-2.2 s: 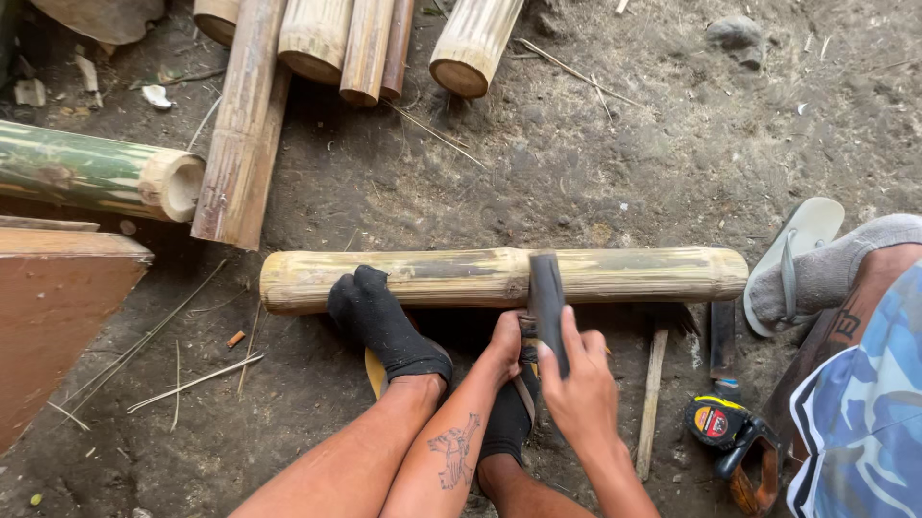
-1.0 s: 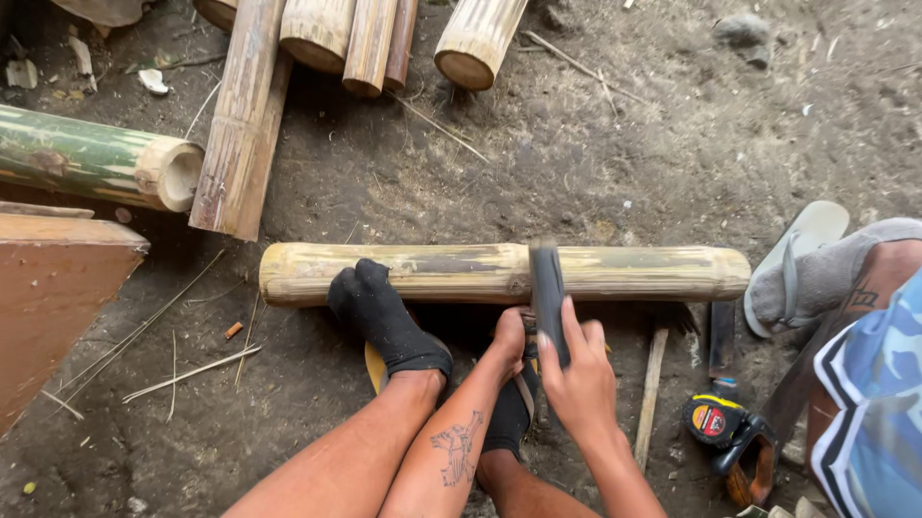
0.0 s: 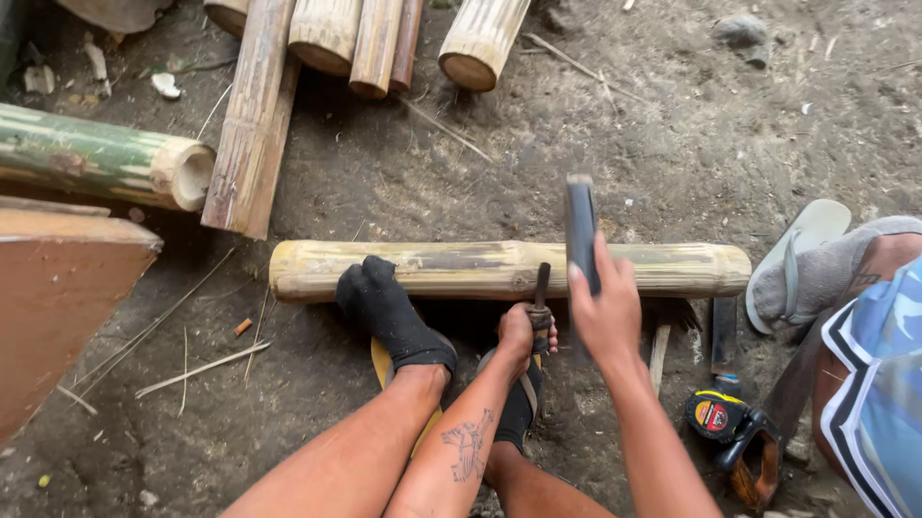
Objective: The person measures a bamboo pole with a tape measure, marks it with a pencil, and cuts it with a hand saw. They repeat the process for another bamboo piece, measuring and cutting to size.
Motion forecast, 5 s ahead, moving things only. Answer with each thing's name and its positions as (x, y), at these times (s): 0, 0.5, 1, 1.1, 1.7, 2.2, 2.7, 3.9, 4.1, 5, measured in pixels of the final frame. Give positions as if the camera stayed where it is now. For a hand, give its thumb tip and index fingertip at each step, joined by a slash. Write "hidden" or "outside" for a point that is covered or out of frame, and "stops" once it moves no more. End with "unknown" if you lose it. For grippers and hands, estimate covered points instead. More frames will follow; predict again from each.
dark gray pipe mallet: (581, 252) (587, 249) (564, 214) (590, 249) (586, 274) (585, 241) (563, 207) (578, 214) (578, 294) (536, 219)
chisel with wrapped handle: (540, 309) (546, 312) (539, 304) (544, 306) (542, 309) (543, 313) (538, 315) (535, 313) (529, 313) (522, 327)
right hand: (570, 274)/(596, 238) (577, 259)/(609, 225) (559, 229)/(588, 194) (578, 267)/(605, 230) (579, 292)/(606, 258) (578, 249)/(608, 216) (558, 229)/(587, 195) (567, 234)/(599, 202) (573, 317)/(603, 281) (537, 240)/(564, 205)

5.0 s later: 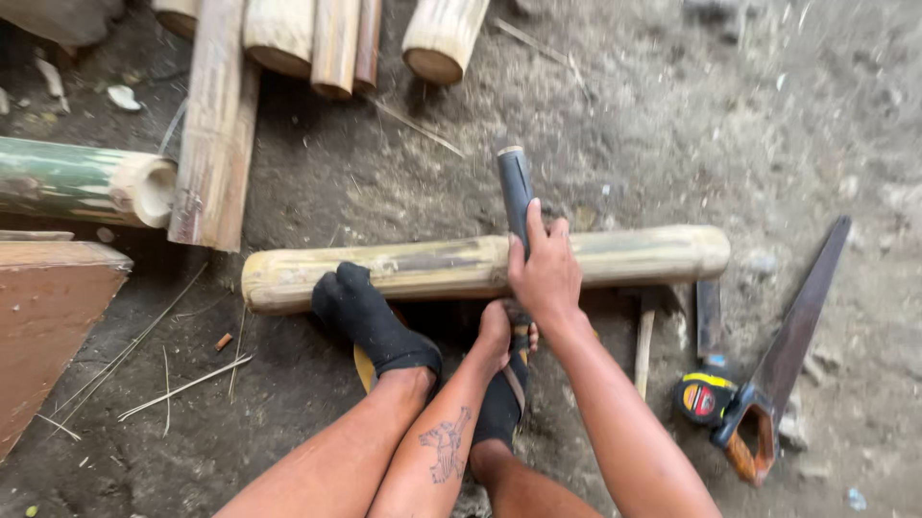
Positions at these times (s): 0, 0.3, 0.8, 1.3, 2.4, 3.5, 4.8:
dark gray pipe mallet: (519, 213) (548, 289) (582, 258) (586, 315) (567, 308) (555, 308) (543, 308)
right hand: (521, 234)/(545, 196) (545, 323)/(571, 283) (580, 251)/(604, 222) (609, 313)/(586, 284) (563, 327)/(589, 287) (551, 332)/(578, 288) (538, 336)/(565, 294)

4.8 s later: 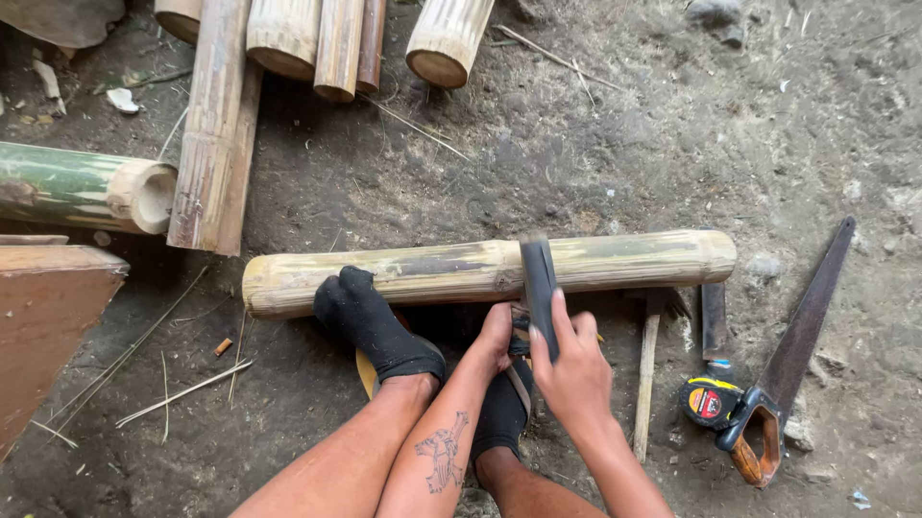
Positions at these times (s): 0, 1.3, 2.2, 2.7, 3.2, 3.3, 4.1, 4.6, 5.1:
dark gray pipe mallet: (542, 302) (537, 261) (553, 215) (526, 194) (535, 219) (535, 189) (570, 282) (578, 243) (577, 214)
chisel with wrapped handle: (520, 318) (518, 315) (522, 307) (521, 312) (523, 319) (520, 313) (521, 299) (523, 304) (519, 309)
right hand: (537, 331)/(565, 288) (527, 300)/(548, 256) (544, 225)/(573, 184) (525, 216)/(552, 175) (524, 254)/(551, 213) (531, 212)/(558, 175) (556, 299)/(587, 260) (559, 243)/(594, 208) (555, 224)/(585, 192)

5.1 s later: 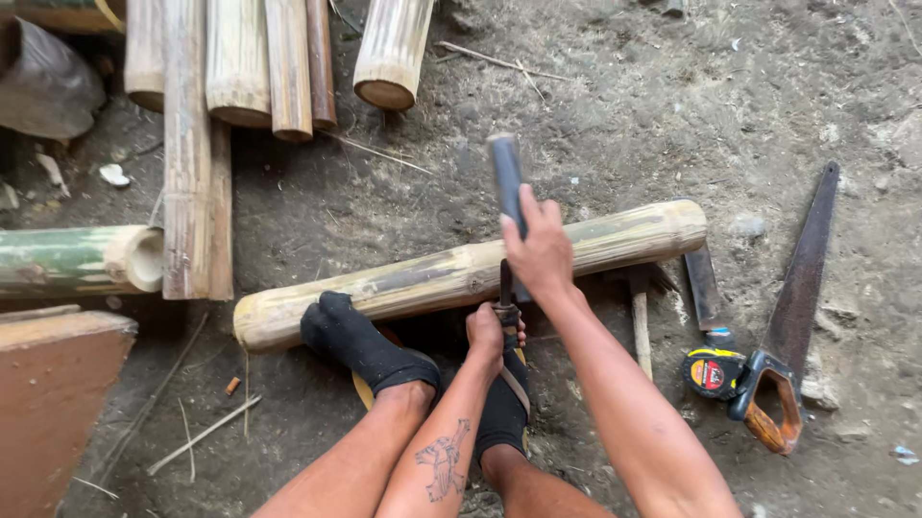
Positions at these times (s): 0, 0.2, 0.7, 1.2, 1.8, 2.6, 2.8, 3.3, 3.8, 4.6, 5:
dark gray pipe mallet: (510, 204) (531, 299) (538, 247) (544, 244) (740, 467) outside outside stops
chisel with wrapped handle: (507, 308) (504, 308) (507, 305) (503, 307) (694, 418) (723, 498) (709, 498) (684, 454) (722, 427) (665, 455) (665, 415)
left hand: (492, 301)/(516, 312) (491, 303)/(514, 311) (490, 303)/(513, 315) (481, 291)/(513, 313) (710, 444)/(715, 442) (782, 507)/(768, 513) (763, 507)/(745, 506) (717, 482)/(718, 472) (753, 448)/(759, 438) (590, 338)/(590, 356) (638, 423)/(636, 413)
right hand: (506, 219)/(529, 185) (529, 314)/(545, 274) (527, 264)/(553, 226) (546, 240)/(557, 210) outside/(777, 468) outside (772, 499)/(764, 488) (732, 486)/(725, 482) (810, 478)/(782, 470) (664, 470)/(676, 454) (663, 438)/(685, 426)

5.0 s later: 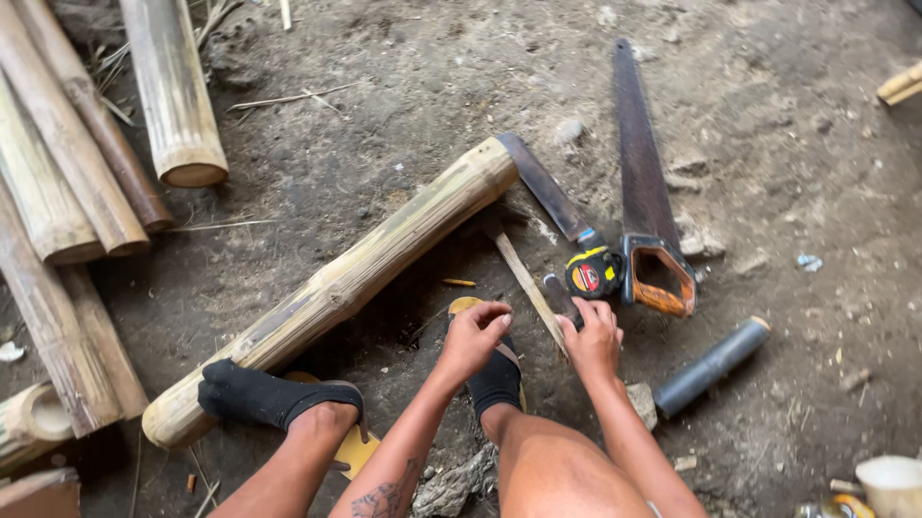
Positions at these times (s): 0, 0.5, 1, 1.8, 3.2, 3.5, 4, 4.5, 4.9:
thick pale bamboo section: (334, 292) (334, 292) (311, 290) (324, 262) (339, 268) (329, 254) (329, 259) (335, 276) (330, 272)
chisel with wrapped handle: (565, 304) (544, 305) stops
left hand: (509, 320)/(510, 312) (406, 318)/(407, 314) (286, 344)/(252, 305) (244, 347)/(215, 307) (120, 377)/(133, 380) (128, 371)/(134, 373) (125, 391)/(140, 385) (129, 393)/(145, 390) (131, 397)/(142, 392)
right hand: (560, 324)/(577, 304) (516, 310)/(530, 291) (327, 311)/(278, 279) (367, 195)/(376, 169) (474, 127)/(498, 116) (472, 119)/(477, 128) (473, 132)/(474, 133) (477, 129)/(485, 145) (474, 129)/(473, 140)

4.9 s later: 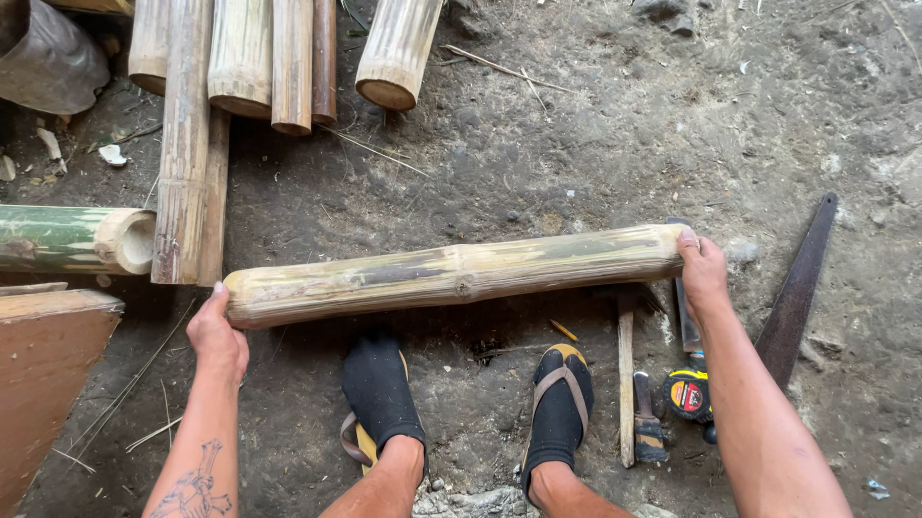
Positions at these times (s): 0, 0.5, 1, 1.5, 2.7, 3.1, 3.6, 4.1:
thick pale bamboo section: (460, 273) (458, 280) (464, 281) (460, 284) (467, 293) stops
black and yellow tape measure: (690, 394) (690, 394) (690, 394) (690, 394) (527, 273) (503, 288) (530, 278) (504, 258)
thin tan bamboo pole: (292, 59) (292, 59) (292, 59) (292, 59) (292, 59) (292, 59) (292, 59) outside
left hand: (223, 289)/(231, 287) (227, 292)/(217, 292) (415, 328)/(417, 258) (418, 328)/(414, 256) (514, 239)/(534, 259) (374, 201)/(369, 210) (300, 102)/(276, 96) (413, 146)/(409, 163)
right hand: (685, 234)/(673, 240) (684, 237)/(674, 249) (692, 244)/(681, 253) (687, 247)/(693, 252) (526, 302)/(536, 247) (492, 306)/(473, 256) (514, 242)/(502, 243) (502, 218)/(479, 224)

